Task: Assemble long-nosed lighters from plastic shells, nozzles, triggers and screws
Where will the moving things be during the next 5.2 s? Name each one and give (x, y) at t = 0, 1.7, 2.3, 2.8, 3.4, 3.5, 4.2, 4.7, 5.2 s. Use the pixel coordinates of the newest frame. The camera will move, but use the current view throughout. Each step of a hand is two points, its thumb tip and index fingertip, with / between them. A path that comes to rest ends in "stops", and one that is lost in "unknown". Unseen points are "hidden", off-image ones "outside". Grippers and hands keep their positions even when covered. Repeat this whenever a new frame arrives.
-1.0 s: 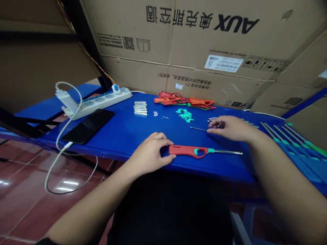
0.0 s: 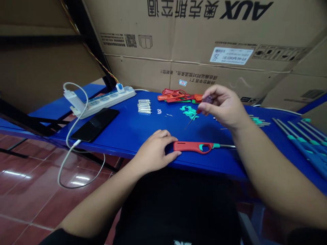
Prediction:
small screwdriver with purple handle: (199, 112) (183, 128) (179, 135) (178, 134) (181, 132) (180, 131) hidden hidden hidden
right hand: (196, 107)/(202, 99) (187, 127)/(176, 117) (176, 128)/(170, 123) (181, 137)/(168, 132) (182, 137)/(177, 132) (188, 134)/(180, 133) (180, 133)/(186, 129) (180, 135)/(186, 131) (177, 135)/(186, 130)

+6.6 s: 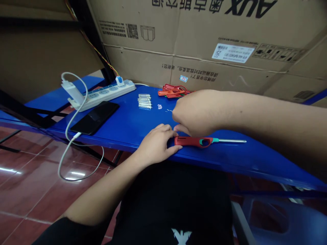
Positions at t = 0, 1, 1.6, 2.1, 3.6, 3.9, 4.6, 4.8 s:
red long-nosed lighter: (206, 142) (200, 144) (201, 138) (201, 145) (222, 128) (228, 120) (199, 125) (198, 124)
left hand: (181, 147)/(178, 138) (193, 149)/(193, 140) (195, 143)/(191, 141) (197, 153)/(186, 145) (216, 142)/(218, 129) (218, 143)/(211, 149) (207, 122)/(202, 139) (206, 122)/(201, 137)
right hand: (184, 130)/(190, 127) (214, 148)/(211, 145) (211, 141)/(209, 141) (213, 148)/(209, 148) (217, 156)/(222, 136) (225, 143)/(228, 126) (206, 141)/(203, 130) (203, 141)/(201, 127)

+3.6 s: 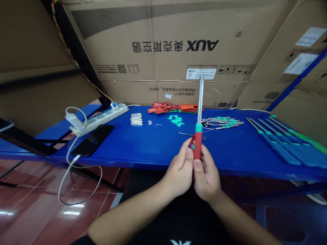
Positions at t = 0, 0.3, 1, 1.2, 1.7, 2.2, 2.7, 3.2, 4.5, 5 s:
red long-nosed lighter: (198, 135) (203, 127) (183, 134) (182, 133) (180, 134) (182, 135) (182, 134) (272, 141) hidden (262, 138)
left hand: (191, 147)/(195, 136) (190, 148)/(190, 154) (186, 131)/(186, 147) (186, 131)/(186, 145) (184, 132)/(183, 147) (185, 133)/(183, 148) (186, 132)/(185, 147) (172, 142)/(167, 150) (156, 108)/(154, 109) (160, 115)/(158, 114)
right hand: (195, 159)/(196, 142) (200, 147)/(202, 132) (190, 147)/(188, 138) (188, 148)/(185, 136) (189, 153)/(185, 136) (190, 150)/(187, 139) (189, 149)/(188, 137) (271, 147)/(272, 143) (218, 124)/(214, 115) (216, 118)/(212, 109)

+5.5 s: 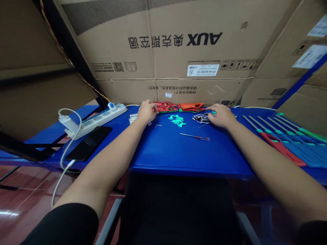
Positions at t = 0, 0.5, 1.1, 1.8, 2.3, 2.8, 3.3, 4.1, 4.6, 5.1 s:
red lighter shell half: (165, 109) (169, 113) (177, 151) stops
left hand: (157, 113)/(157, 112) (157, 118)/(154, 117) (158, 133)/(160, 127) (152, 111)/(150, 107) (159, 110)/(157, 107) (167, 133)/(164, 129) (168, 145)/(167, 137) (167, 129)/(166, 125) (165, 124)/(165, 121) (162, 121)/(162, 118)
right hand: (209, 114)/(205, 110) (207, 112)/(204, 109) (202, 113)/(198, 111) (204, 116)/(201, 114) (203, 117)/(200, 116) (198, 111)/(198, 109) (197, 109)/(198, 105) (191, 108)/(192, 104) (193, 109)/(193, 109) (192, 105)/(191, 104)

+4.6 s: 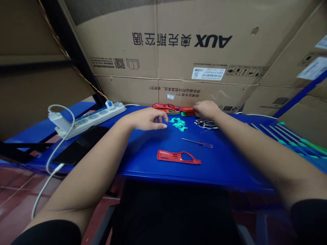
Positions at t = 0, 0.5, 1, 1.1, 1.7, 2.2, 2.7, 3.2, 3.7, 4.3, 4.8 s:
red lighter shell half: (178, 157) (178, 157) (178, 157) (178, 157) (178, 157) (173, 151) (177, 165) (177, 158) (178, 157) (178, 160) (176, 161)
red lighter shell half with green switch: hidden hidden hidden hidden (191, 104) (207, 167) (207, 181) (193, 110) (194, 110) (194, 110) hidden
left hand: (167, 128)/(167, 124) (164, 125)/(164, 121) (163, 125)/(164, 121) (164, 126)/(164, 122) (164, 138)/(164, 129) (166, 153)/(163, 160) (168, 170)/(165, 179) (165, 161)/(168, 159) (165, 163)/(167, 160) (163, 163)/(167, 162) (167, 166)/(171, 152)

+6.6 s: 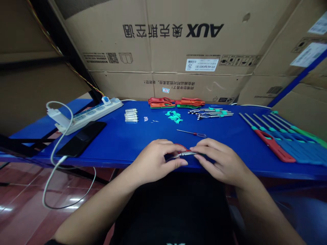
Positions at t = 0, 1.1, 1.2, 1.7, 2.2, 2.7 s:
metal nozzle tube with wires: (189, 154) (191, 156) (191, 155) (191, 147) stops
left hand: (188, 163)/(190, 152) (182, 159)/(186, 156) (182, 159)/(185, 156) (187, 149)/(187, 148) (186, 150)/(189, 148) (186, 151)/(189, 147)
right hand: (198, 157)/(190, 151) (206, 164)/(195, 154) (206, 162)/(195, 153) (197, 149)/(190, 147) stops

